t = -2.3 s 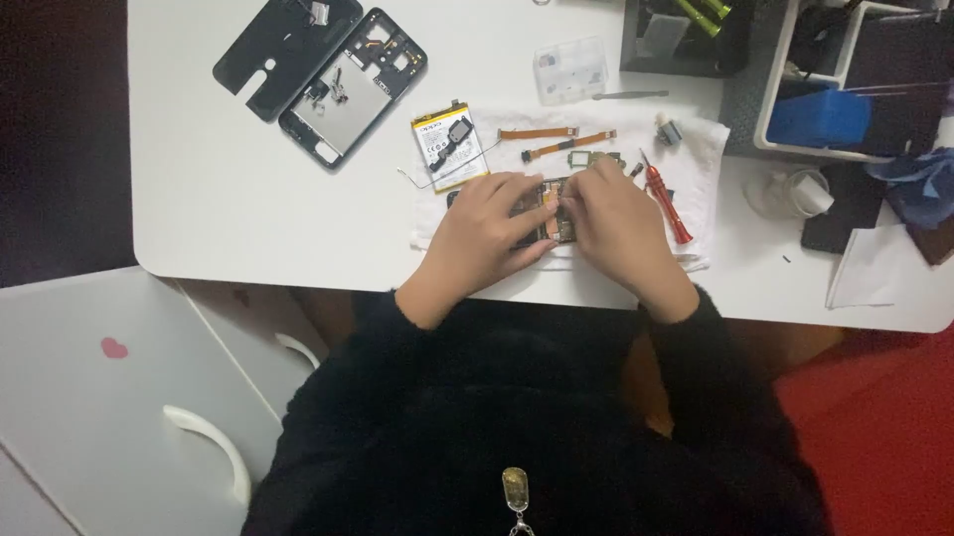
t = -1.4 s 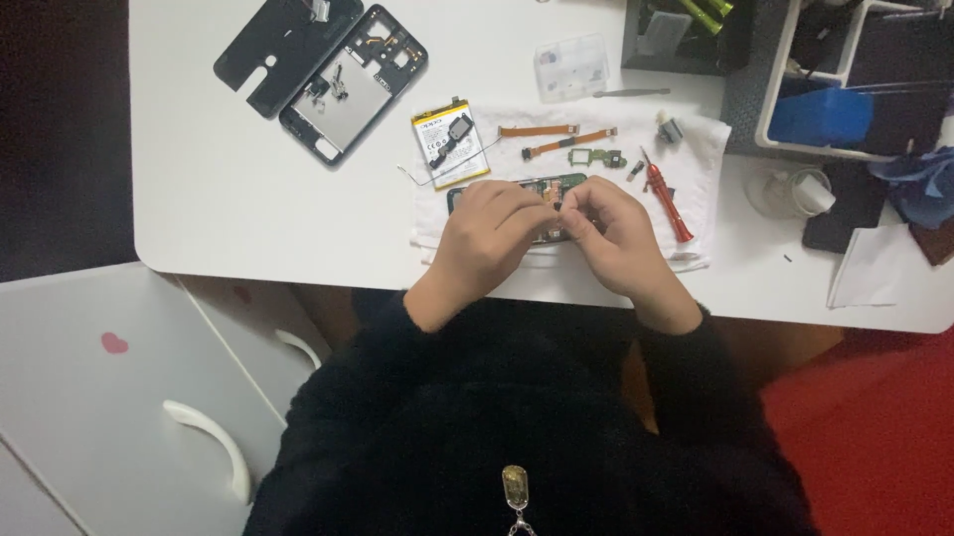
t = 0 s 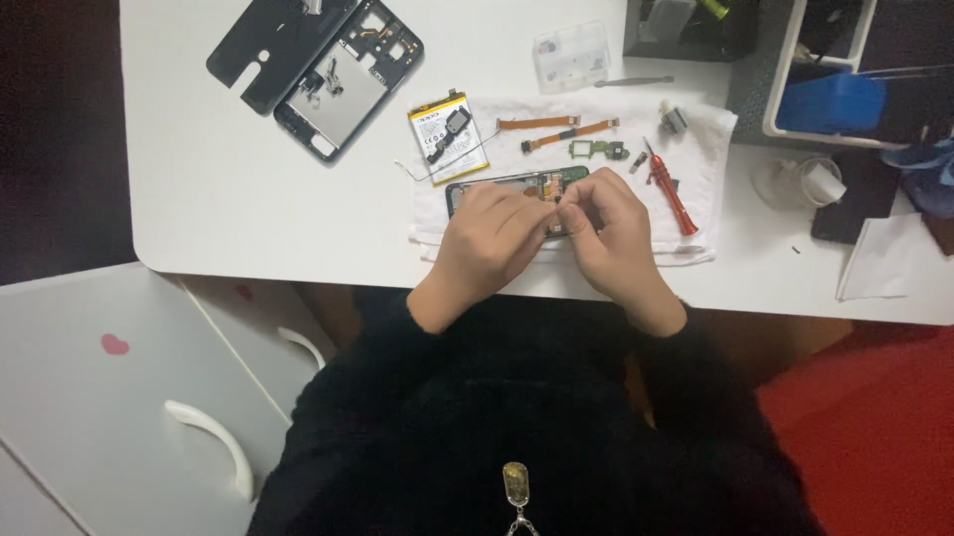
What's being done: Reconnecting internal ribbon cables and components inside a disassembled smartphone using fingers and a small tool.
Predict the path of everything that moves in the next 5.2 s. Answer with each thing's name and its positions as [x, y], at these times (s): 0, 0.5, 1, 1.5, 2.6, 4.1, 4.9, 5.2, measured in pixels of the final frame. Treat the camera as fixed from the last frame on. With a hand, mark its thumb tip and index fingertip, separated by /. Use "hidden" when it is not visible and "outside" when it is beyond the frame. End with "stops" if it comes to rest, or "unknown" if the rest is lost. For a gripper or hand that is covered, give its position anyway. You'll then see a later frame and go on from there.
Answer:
left hand: [550, 217]/[557, 208] [546, 217]/[554, 206] [546, 217]/[560, 210] [548, 219]/[562, 213] [549, 217]/[560, 207] [548, 212]/[551, 183] stops
right hand: [561, 198]/[559, 211] [560, 199]/[554, 206] [558, 210]/[555, 205] [560, 209]/[556, 210] [565, 204]/[562, 210] [571, 182]/[570, 191] stops

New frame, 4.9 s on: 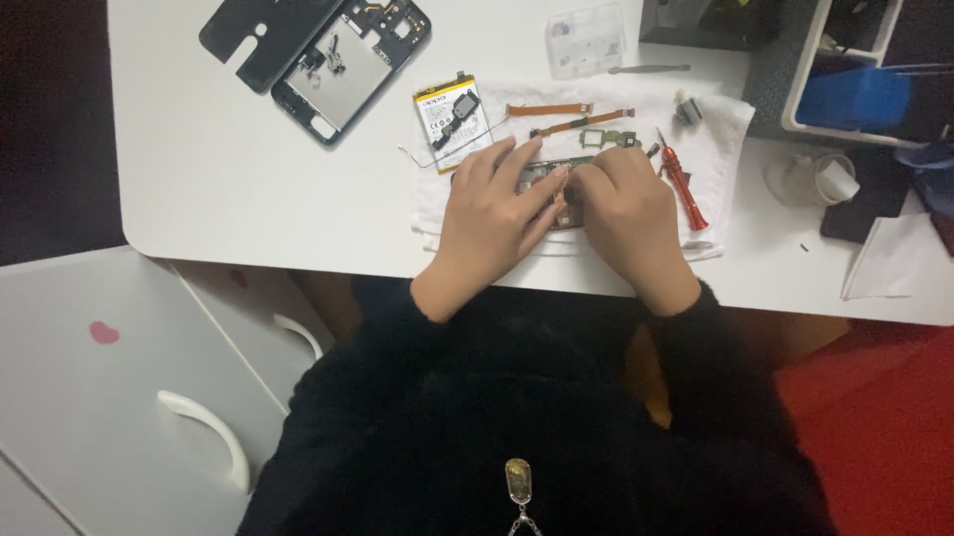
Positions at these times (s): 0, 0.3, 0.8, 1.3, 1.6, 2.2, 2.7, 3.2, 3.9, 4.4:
red precision screwdriver: [681, 185] [681, 185] [681, 185] [681, 185] [681, 185] [723, 163] [659, 182] [647, 184] [633, 187] [598, 181]
right hand: [581, 173]/[579, 185] [575, 171]/[577, 186] [596, 171]/[588, 173] [574, 190]/[573, 184] [579, 194]/[576, 185] [735, 174]/[736, 170] [701, 169]/[679, 172] [690, 176]/[671, 171] [648, 179]/[652, 180] [635, 192]/[603, 173]

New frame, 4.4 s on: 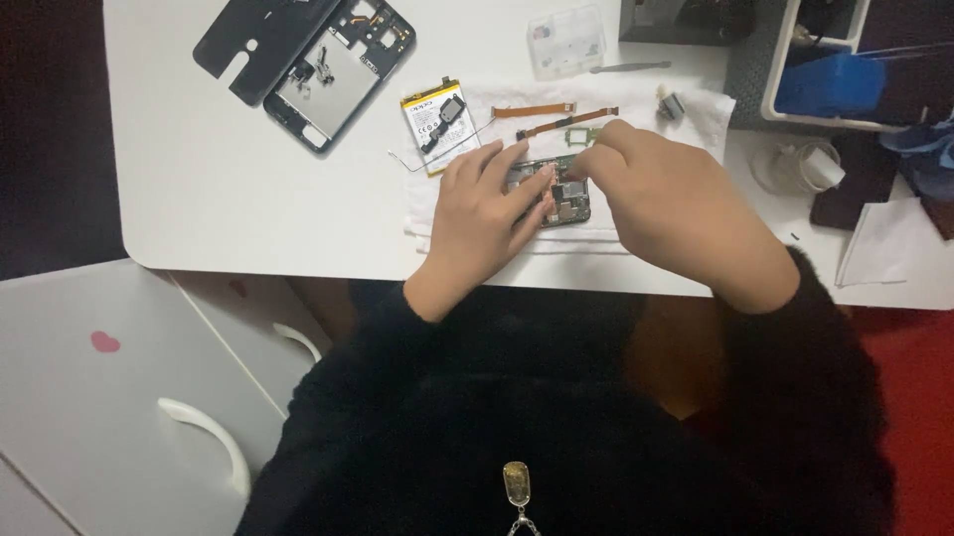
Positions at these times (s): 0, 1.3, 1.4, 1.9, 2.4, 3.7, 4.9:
right hand: [618, 186]/[586, 169] [641, 189]/[597, 173] [640, 186]/[588, 172] [593, 172]/[601, 169] [581, 172]/[632, 177] [574, 167]/[632, 187] [597, 186]/[591, 182]

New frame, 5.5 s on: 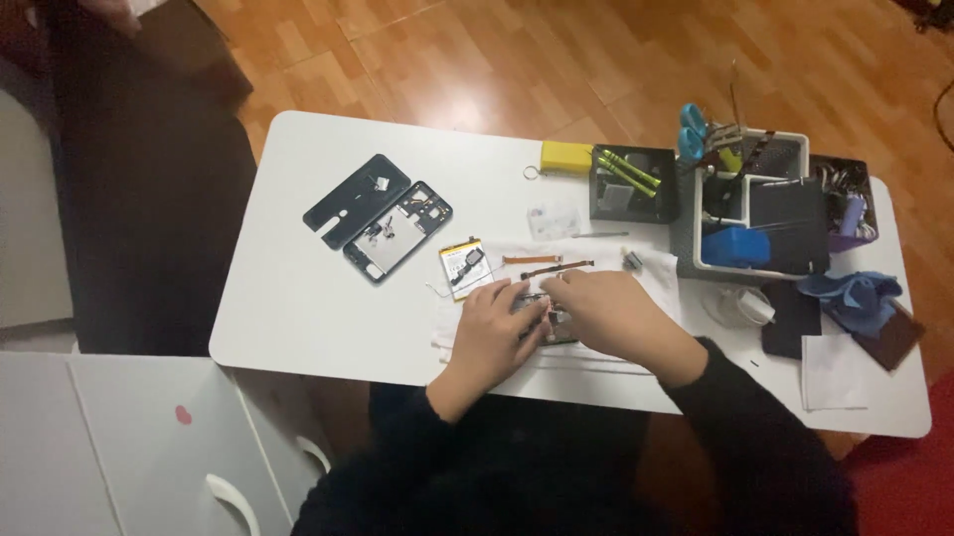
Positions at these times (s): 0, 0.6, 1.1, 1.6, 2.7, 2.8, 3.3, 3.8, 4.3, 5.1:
red precision screwdriver: hidden hidden hidden hidden hidden hidden [581, 278] [605, 257] [600, 261] [605, 277]
left hand: [543, 327]/[544, 305] [544, 297]/[542, 276] [541, 301]/[541, 277] [541, 301]/[540, 279] [537, 303]/[541, 277] [540, 302]/[542, 278] [536, 298]/[538, 257] [526, 292]/[532, 284] [535, 299]/[536, 279] [536, 285]/[523, 285]
right hand: [572, 321]/[553, 300] [573, 276]/[557, 266] [561, 275]/[552, 262] [568, 282]/[558, 272] [565, 277]/[551, 269] [566, 279]/[558, 274] [595, 267]/[577, 254] [609, 275]/[599, 265] [593, 279]/[585, 268] [597, 272]/[596, 260]

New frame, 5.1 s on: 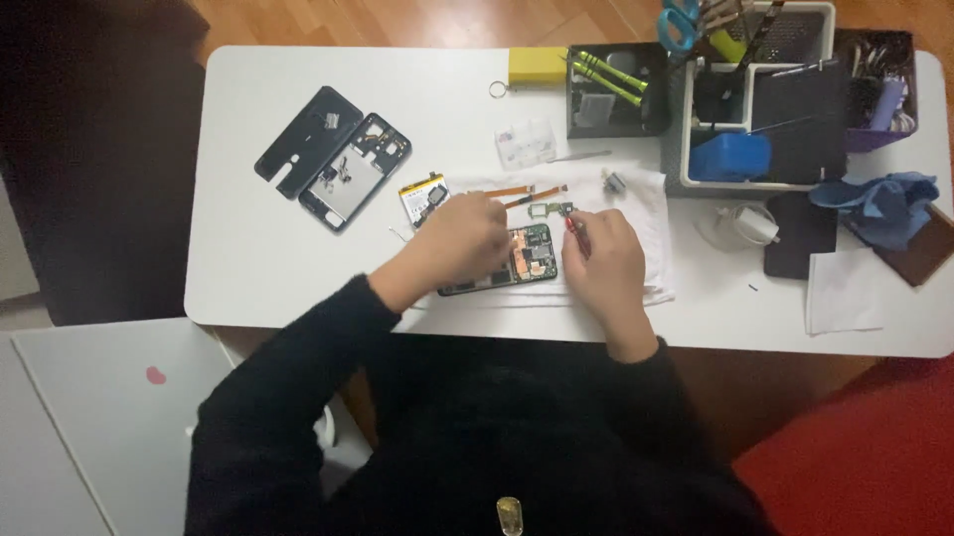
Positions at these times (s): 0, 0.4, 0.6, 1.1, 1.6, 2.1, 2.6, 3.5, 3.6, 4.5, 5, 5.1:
red precision screwdriver: [580, 237] [581, 237] [573, 226] [611, 213] [596, 219] [591, 226] stops
small green circuit board: [550, 208] [550, 208] [550, 208] [564, 210] [495, 230] [419, 251] [434, 247] [423, 240] [432, 250] [442, 266] [449, 273] [450, 273]
left hand: [508, 247]/[495, 246] [510, 244]/[506, 230] [510, 246]/[502, 228] [552, 216]/[554, 199] [538, 204]/[536, 196] [414, 245]/[410, 238] [430, 253]/[428, 244] [419, 250]/[414, 233] [425, 255]/[421, 240] [453, 290]/[436, 245] [460, 287]/[444, 244] [460, 286]/[444, 245]
right hand: [571, 232]/[571, 220] [572, 231]/[572, 219] [574, 226]/[572, 216] [613, 221]/[611, 198] [602, 222]/[607, 201] [586, 222]/[598, 198] stops

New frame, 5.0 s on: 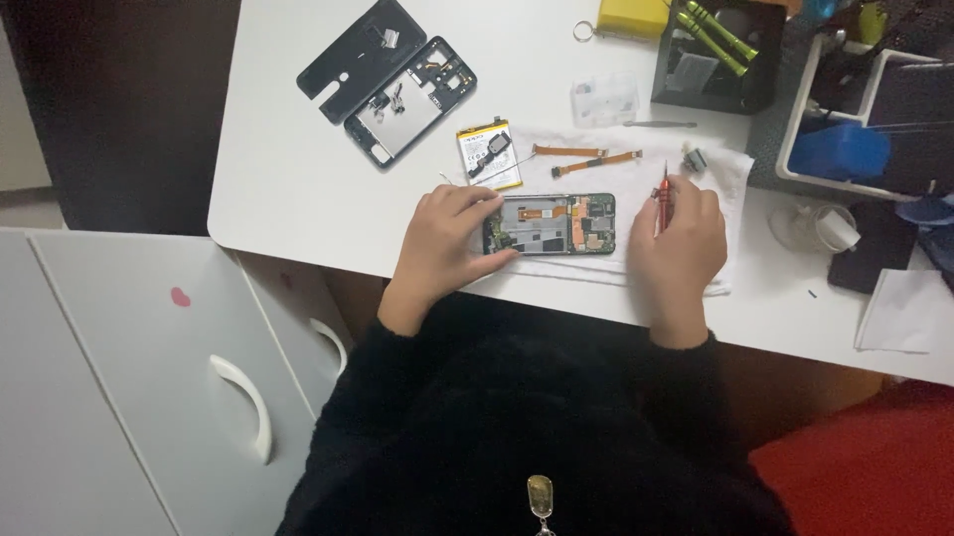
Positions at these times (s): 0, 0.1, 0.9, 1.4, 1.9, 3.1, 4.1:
left hand: [512, 250]/[503, 202] [512, 249]/[503, 203] [489, 218]/[495, 205] [489, 205]/[499, 197] [488, 207]/[501, 199] [486, 210]/[498, 197] [495, 220]/[501, 198]
right hand: [657, 203]/[671, 180] [657, 203]/[672, 180] [526, 251]/[529, 242] [498, 255]/[503, 254] [502, 261]/[492, 255] [502, 260]/[501, 251] [503, 254]/[502, 245]

